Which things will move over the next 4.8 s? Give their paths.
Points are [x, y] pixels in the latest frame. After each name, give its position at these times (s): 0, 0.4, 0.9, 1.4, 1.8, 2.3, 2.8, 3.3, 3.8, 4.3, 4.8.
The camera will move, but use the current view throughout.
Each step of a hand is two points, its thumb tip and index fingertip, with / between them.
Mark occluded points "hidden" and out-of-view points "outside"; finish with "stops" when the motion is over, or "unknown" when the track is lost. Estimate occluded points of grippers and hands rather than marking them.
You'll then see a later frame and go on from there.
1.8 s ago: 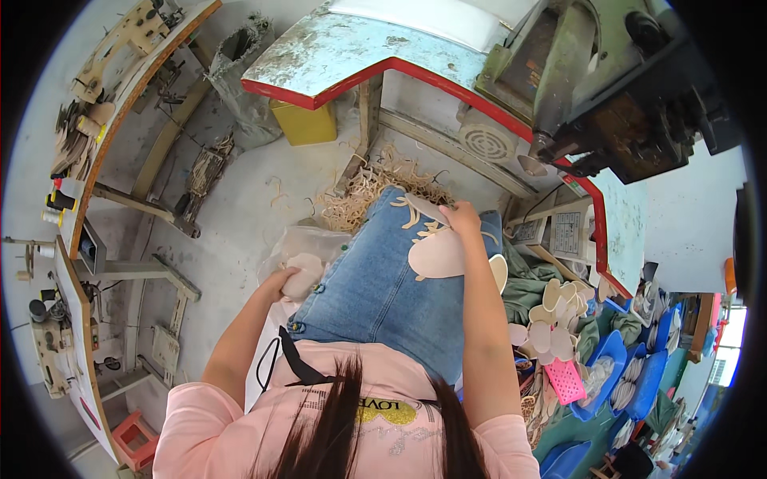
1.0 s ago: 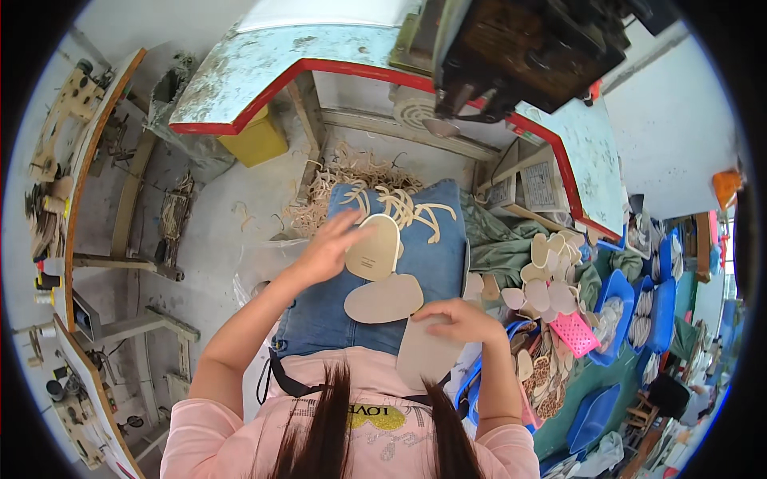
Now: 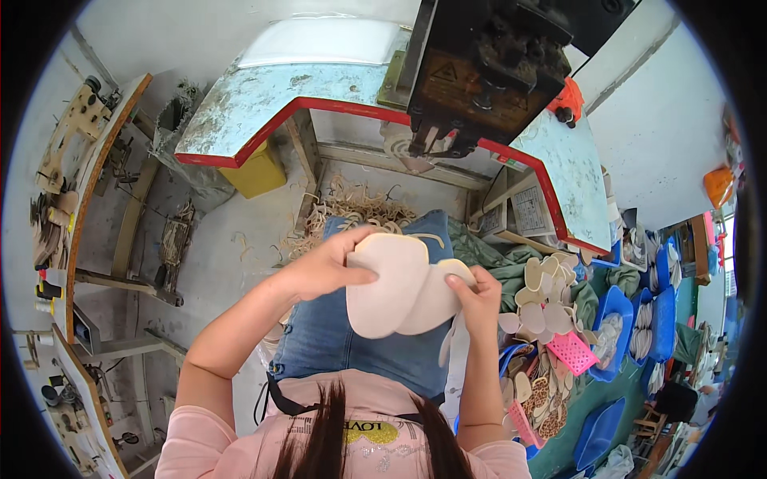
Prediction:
beige insole piece: [386, 284] [428, 230] [402, 210] [415, 225] [409, 221] [421, 216] [374, 263] [361, 301] stops
beige insole piece: [436, 296] [472, 301] [450, 275] [492, 255] [505, 208] [495, 189] [470, 221] [416, 203] [387, 218] [402, 222] [416, 216]
beige insole piece: hidden hidden hidden hidden hidden hidden hidden hidden [432, 272] [502, 213] [499, 184]
left hand: [381, 262]/[387, 244] [424, 203]/[427, 199] [407, 180]/[405, 182] [397, 200]/[398, 198] [378, 214]/[384, 206] [385, 235]/[394, 213] [353, 235]/[361, 227] [396, 171]/[404, 193] [399, 188]/[404, 189] [376, 200]/[383, 193] [379, 226]/[387, 210]
right hand: [448, 279]/[453, 281] [507, 275]/[505, 280] [486, 253]/[485, 258] [517, 214]/[517, 215] [508, 148]/[510, 150] [490, 107]/[482, 102] [478, 156]/[484, 153] [458, 184]/[461, 195] [452, 258]/[451, 247] [506, 159]/[509, 162] [488, 109]/[481, 103]

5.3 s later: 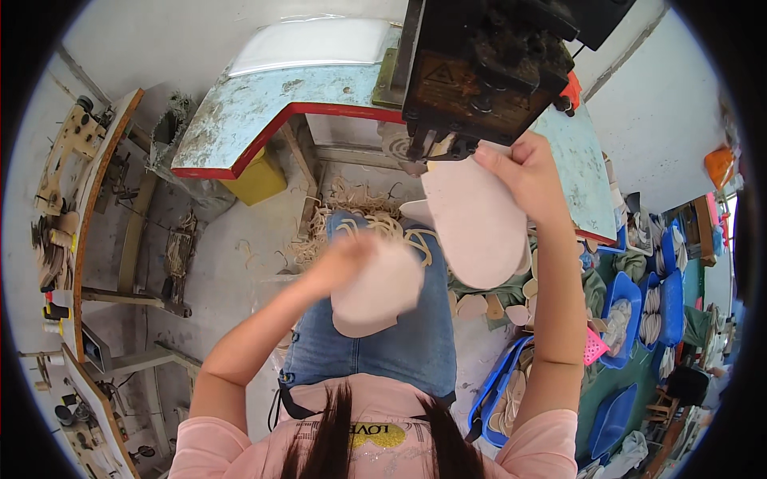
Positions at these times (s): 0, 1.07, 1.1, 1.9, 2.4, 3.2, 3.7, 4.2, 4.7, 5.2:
beige insole piece: [378, 279] [365, 314] [365, 314] [365, 314] hidden hidden hidden hidden hidden hidden
beige insole piece: [475, 219] [396, 231] [401, 233] [422, 218] [376, 296] [363, 312] [363, 312] [363, 312] [363, 312] hidden
beige insole piece: hidden [476, 272] [483, 265] [500, 186] [473, 218] [380, 221] [427, 231] [405, 227] [400, 219] [367, 312]
beige insole piece: hidden hidden hidden hidden hidden [425, 272] [517, 258] [505, 207] [496, 188] [448, 217]
left hand: [358, 246]/[365, 233] [399, 205]/[406, 202] [399, 205]/[407, 200] [388, 232]/[396, 216] [368, 265]/[378, 253] [394, 193]/[401, 193] [412, 203]/[421, 200] [375, 213]/[383, 203] [360, 219]/[366, 204] [373, 291]/[380, 275]
right hand: [472, 161]/[474, 149] [490, 244]/[488, 235] [496, 237]/[495, 229] [487, 105]/[479, 95] [481, 160]/[484, 153] [445, 258]/[441, 243] [523, 214]/[524, 212] [505, 148]/[506, 142] [478, 108]/[476, 106] [471, 166]/[478, 167]

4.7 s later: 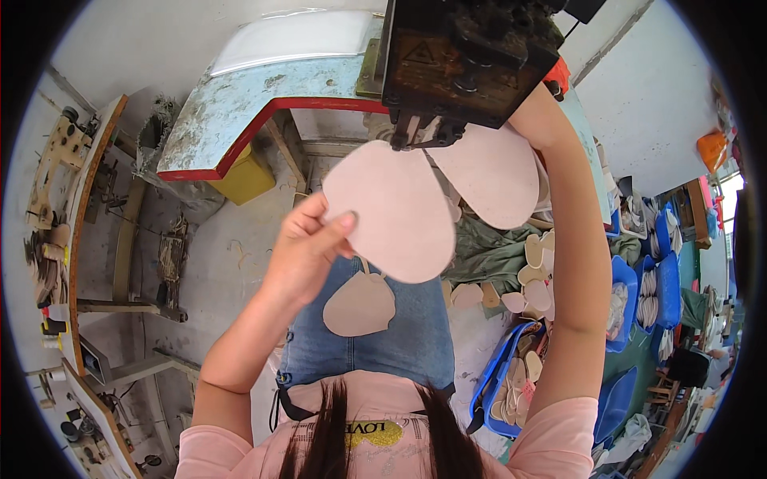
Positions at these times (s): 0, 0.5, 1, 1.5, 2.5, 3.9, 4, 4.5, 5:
beige insole piece: [391, 211] [363, 306] [356, 309] [356, 309] [356, 309] hidden hidden hidden hidden
beige insole piece: [489, 175] [440, 207] [375, 208] [404, 222] [356, 188] [354, 312] stops
beige insole piece: hidden [494, 252] [498, 243] [501, 236] [475, 187] [389, 225] [410, 223] [412, 210] [399, 221]
beige insole piece: hidden hidden hidden hidden hidden [424, 273] [449, 272] [468, 256] [474, 249]
left hand: [349, 212]/[356, 197] [367, 285]/[374, 269] [395, 177]/[396, 187] [385, 192]/[391, 188] [317, 179]/[320, 161] [396, 187]/[406, 193] [408, 187]/[420, 190] [404, 171]/[416, 179] [382, 189]/[392, 188]
right hand: [468, 94]/[465, 92] [462, 153]/[470, 154] [422, 199]/[425, 195] [505, 198]/[506, 194] [470, 117]/[472, 116] [445, 261]/[443, 248] [471, 258]/[467, 245] [496, 242]/[491, 229] [495, 216]/[496, 215]

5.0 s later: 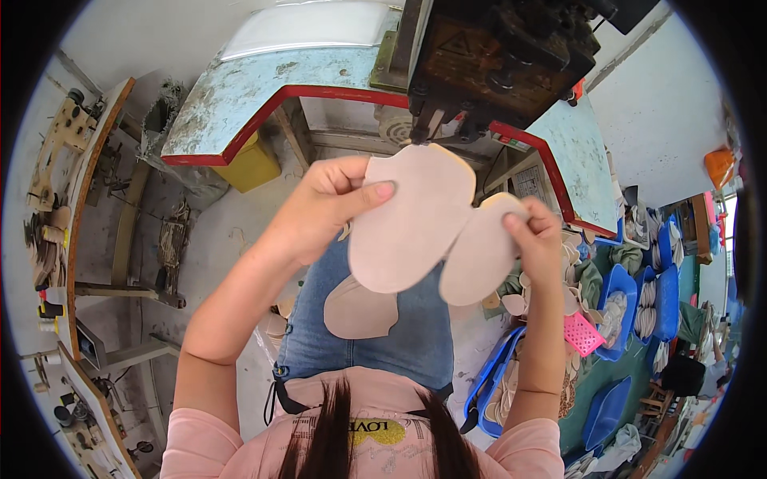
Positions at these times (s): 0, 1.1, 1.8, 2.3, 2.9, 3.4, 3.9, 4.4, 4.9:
beige insole piece: [410, 217] [359, 170] [360, 308] [360, 308] [360, 308] [360, 308] hidden hidden hidden
beige insole piece: [483, 249] [487, 189] [412, 192] [405, 217] [431, 211] [351, 166] [360, 308] stops
beige insole piece: hidden hidden hidden [482, 256] [521, 176] [487, 197] [439, 212] [384, 201] [414, 218]
beige insole piece: hidden hidden hidden hidden hidden hidden [476, 269] [500, 248] [519, 229]
left hand: [392, 183]/[403, 182] [320, 158]/[328, 145] [388, 169]/[396, 180] [398, 185]/[407, 183] [397, 225]/[405, 212] [316, 155]/[319, 141] [377, 223]/[376, 214] [399, 171]/[403, 175] [391, 194]/[403, 184]
right hand: [504, 217]/[505, 216] [480, 114]/[476, 110] [454, 167]/[459, 179] [491, 227]/[493, 219] [503, 103]/[501, 103] [485, 119]/[488, 121] [481, 164]/[487, 175] [427, 226]/[425, 213] [524, 178]/[523, 174]

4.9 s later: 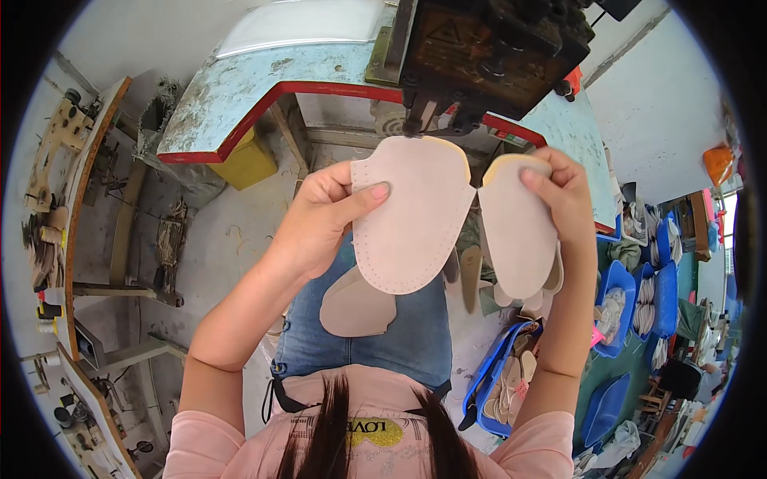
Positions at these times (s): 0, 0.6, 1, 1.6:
beige insole piece: [410, 213] [420, 200] [368, 229] [353, 303]
beige insole piece: [518, 225] [509, 167] [484, 200] [402, 194]
left hand: [387, 189]/[399, 178] [387, 217]/[394, 198] [347, 221]/[355, 207] [407, 159]/[411, 176]
right hand: [523, 173]/[522, 169] [493, 84]/[487, 78] [480, 132]/[481, 122] [444, 173]/[446, 175]

